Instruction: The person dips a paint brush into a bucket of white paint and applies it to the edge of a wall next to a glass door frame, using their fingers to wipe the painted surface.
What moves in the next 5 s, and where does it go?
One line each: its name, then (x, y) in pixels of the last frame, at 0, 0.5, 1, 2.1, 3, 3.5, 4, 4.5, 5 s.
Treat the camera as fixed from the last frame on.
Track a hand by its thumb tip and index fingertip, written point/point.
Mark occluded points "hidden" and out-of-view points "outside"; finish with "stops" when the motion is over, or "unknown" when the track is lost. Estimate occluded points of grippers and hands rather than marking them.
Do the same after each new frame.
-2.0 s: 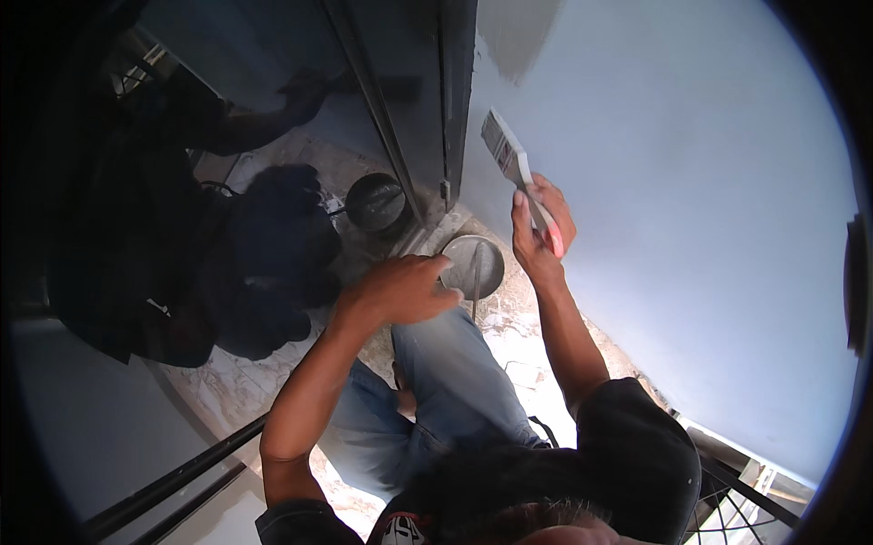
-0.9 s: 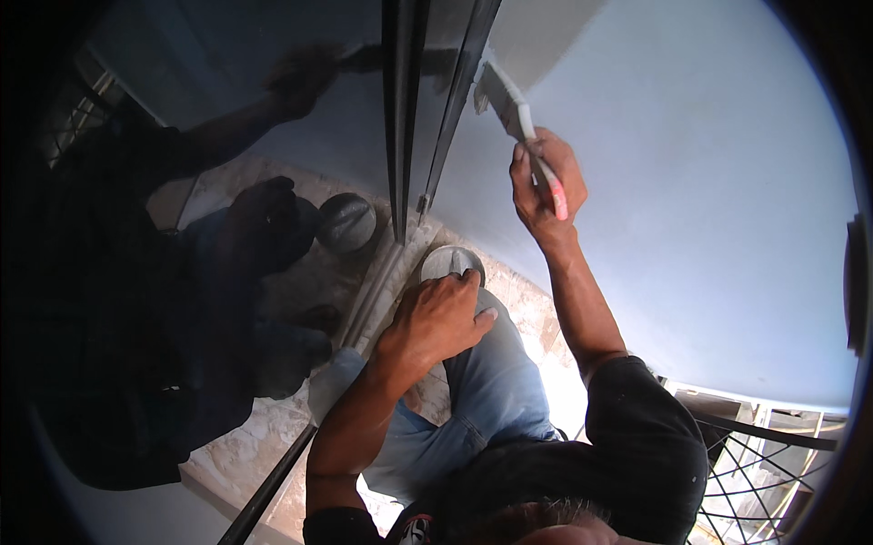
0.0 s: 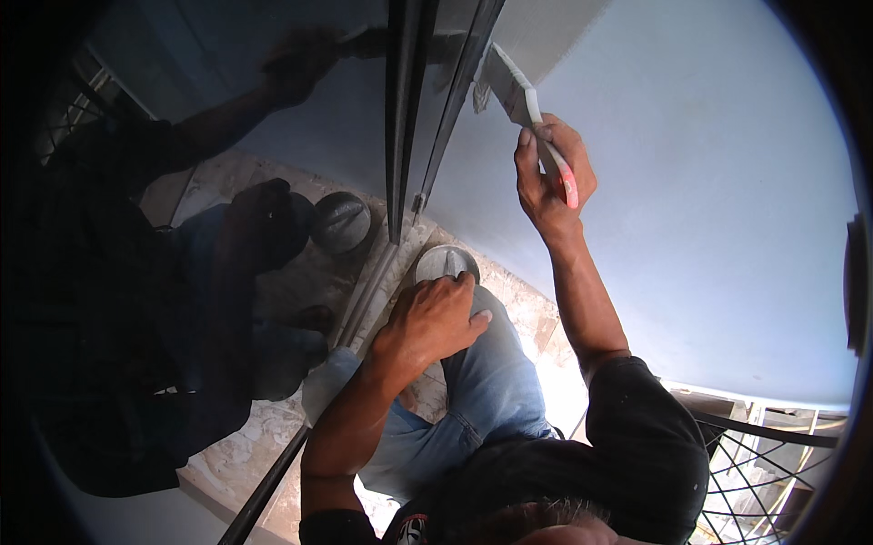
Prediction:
paint brush with red-tipped handle: (533, 117) (535, 113) (541, 104) (526, 121) (517, 137) (531, 127) (507, 157) (511, 146) (505, 150)
right hand: (524, 129)/(545, 123) (522, 127)/(543, 120) (528, 118)/(550, 111) (517, 136)/(532, 130) (508, 150)/(523, 143) (519, 133)/(537, 126) (502, 168)/(514, 161) (502, 156)/(517, 149) (499, 162)/(511, 154)

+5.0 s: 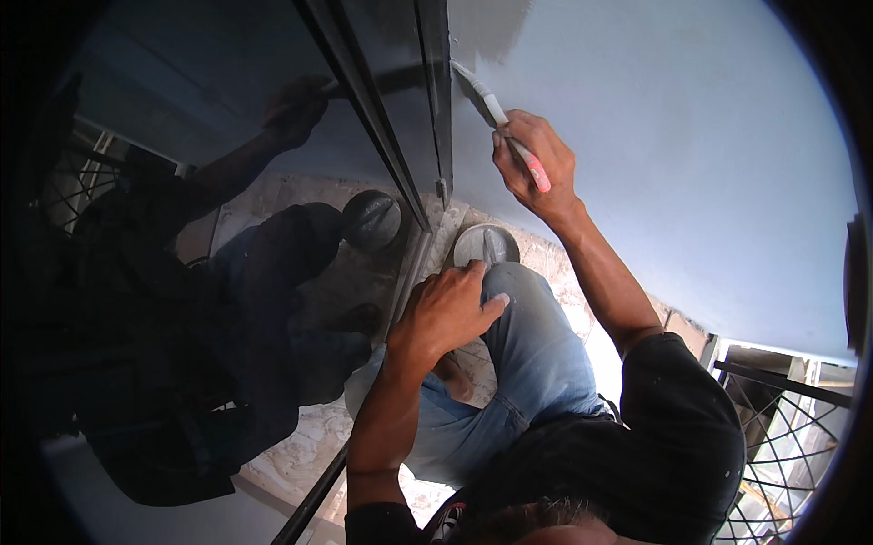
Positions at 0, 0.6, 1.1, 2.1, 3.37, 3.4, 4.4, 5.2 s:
paint brush with red-tipped handle: (501, 124) (496, 132) (510, 135) (523, 95) (504, 140) (504, 139) (500, 133) (503, 130)
right hand: (498, 137)/(506, 128) (496, 147)/(501, 136) (518, 152)/(518, 142) (519, 108)/(528, 94) (502, 157)/(504, 147) (502, 155)/(504, 146) (497, 147)/(503, 139) (499, 143)/(507, 135)

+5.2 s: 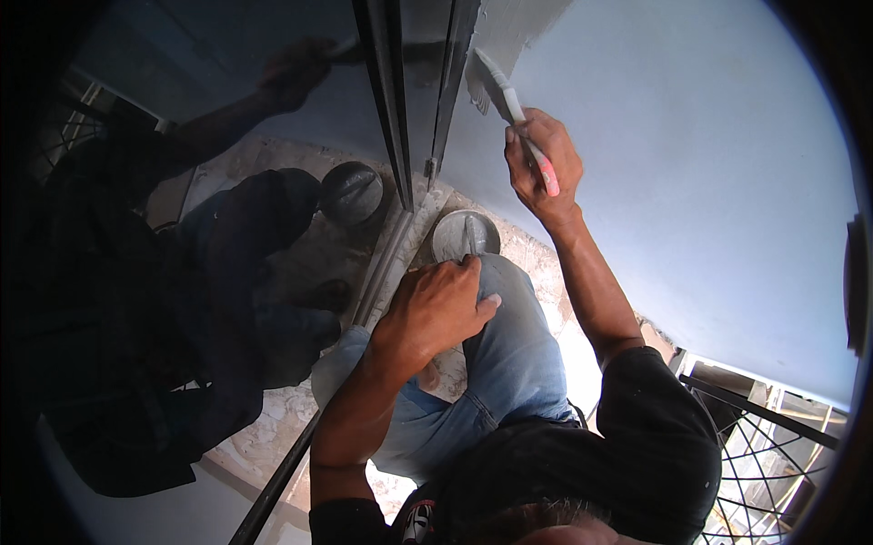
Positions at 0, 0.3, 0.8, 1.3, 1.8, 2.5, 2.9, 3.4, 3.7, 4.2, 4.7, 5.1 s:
paint brush with red-tipped handle: (517, 119) (504, 129) (525, 104) (527, 96) (516, 110) (508, 121) (505, 126) (500, 131) (498, 133) (494, 138) (492, 142) (487, 145)
right hand: (509, 131)/(522, 124) (500, 143)/(509, 135) (516, 117)/(531, 109) (517, 108)/(531, 101) (508, 123)/(520, 115) (503, 135)/(511, 127) (500, 138)/(508, 131) (497, 143)/(504, 133) (496, 148)/(501, 137) (492, 151)/(498, 141) (491, 155)/(496, 146) (487, 160)/(491, 148)

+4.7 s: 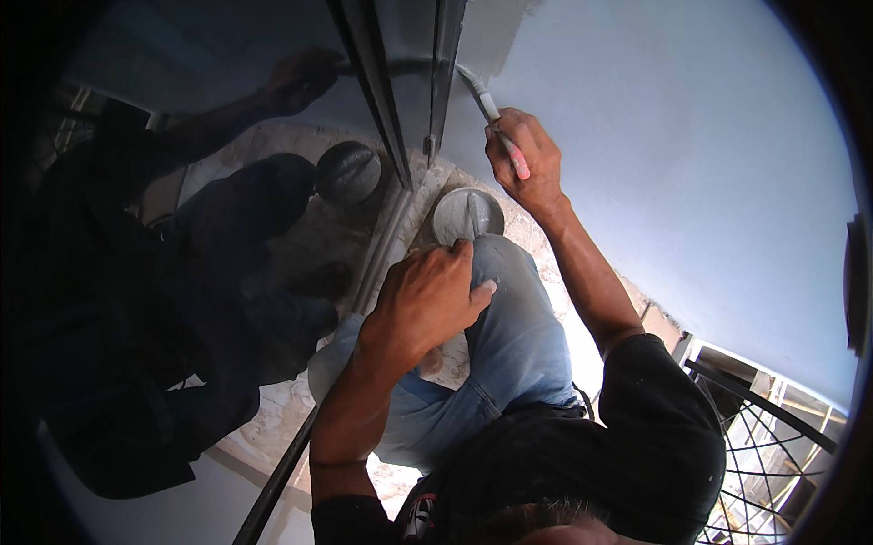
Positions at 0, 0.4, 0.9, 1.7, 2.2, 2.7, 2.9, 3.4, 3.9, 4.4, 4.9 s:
paint brush with red-tipped handle: (494, 120) (489, 122) (514, 106) (503, 111) (498, 111) (495, 116) (493, 118) (491, 124) (489, 127) (486, 129) (484, 133)
left hand: (486, 286)/(458, 253) (487, 289)/(458, 250) (488, 290)/(456, 248) (449, 334)/(422, 283) (439, 323)/(415, 271) (437, 315)/(407, 273) (435, 315)/(405, 272) (425, 317)/(403, 269) (429, 314)/(399, 269) stops
right hand: (493, 133)/(499, 124) (489, 138)/(494, 126) (501, 119)/(518, 110) (489, 125)/(505, 118) (489, 122)/(503, 115) (483, 133)/(497, 121) (481, 134)/(495, 123) (484, 136)/(495, 127) (482, 137)/(493, 130) (481, 141)/(491, 133) (479, 146)/(488, 136)

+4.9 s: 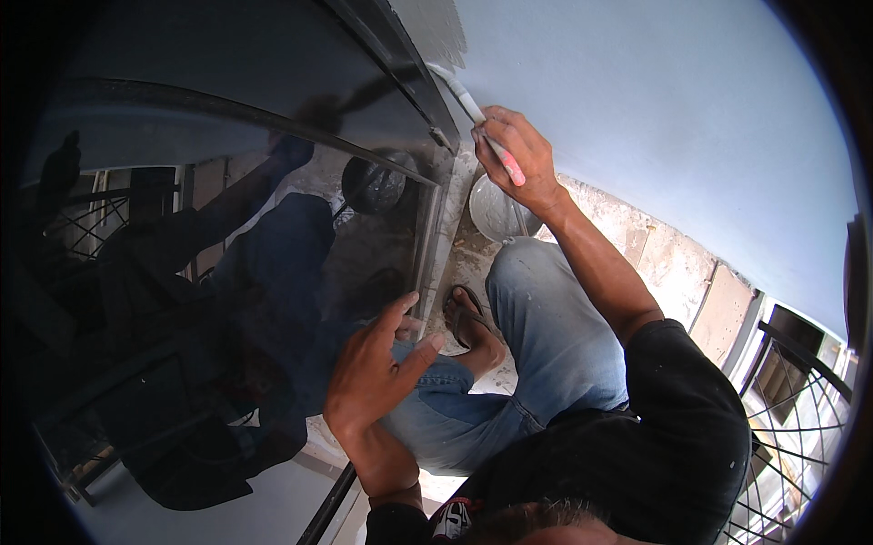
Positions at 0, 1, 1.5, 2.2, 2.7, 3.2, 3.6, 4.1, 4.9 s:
paint brush with red-tipped handle: (480, 121) (513, 24) outside (538, 177) (519, 187) (522, 193) (531, 195) (558, 213) (539, 172)
small paint bucket: (505, 208) (505, 208) (505, 208) (505, 208) (505, 208) (504, 211) (513, 210) (546, 224) (541, 223)
left hand: (441, 344)/(410, 297) (463, 339)/(433, 291) (480, 331)/(449, 280) (476, 355)/(449, 303) (483, 262)/(460, 240) (484, 233)/(473, 233) (489, 233)/(487, 228) (515, 238)/(513, 235) (499, 216)/(474, 197)
right hand: (481, 136)/(483, 125) (502, 56)/(492, 39) outside (537, 182)/(540, 173) (513, 189)/(513, 179) (516, 201)/(518, 191) (525, 204)/(527, 196) (548, 222)/(547, 214) (540, 188)/(545, 177)

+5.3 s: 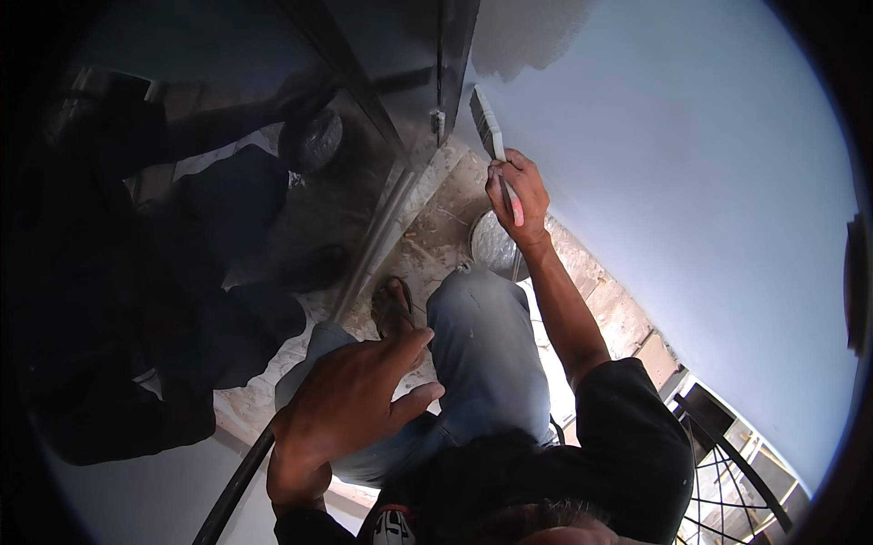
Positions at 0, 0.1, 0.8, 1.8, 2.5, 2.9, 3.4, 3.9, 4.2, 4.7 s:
paint brush with red-tipped handle: (498, 155) (499, 153) (494, 147) (501, 137) (501, 133) (506, 127) (503, 130) (500, 129) stops
left hand: (435, 395)/(422, 334) (426, 400)/(411, 337) (421, 402)/(405, 337) (410, 403)/(396, 342) (407, 399)/(394, 337) (406, 397)/(393, 335) (402, 391)/(389, 333) stops
right hand: (492, 172)/(498, 164) (491, 167)/(496, 161) (486, 163)/(491, 153) (492, 152)/(499, 144) (492, 148)/(498, 140) (495, 141)/(500, 135) (493, 146)/(497, 136) stops

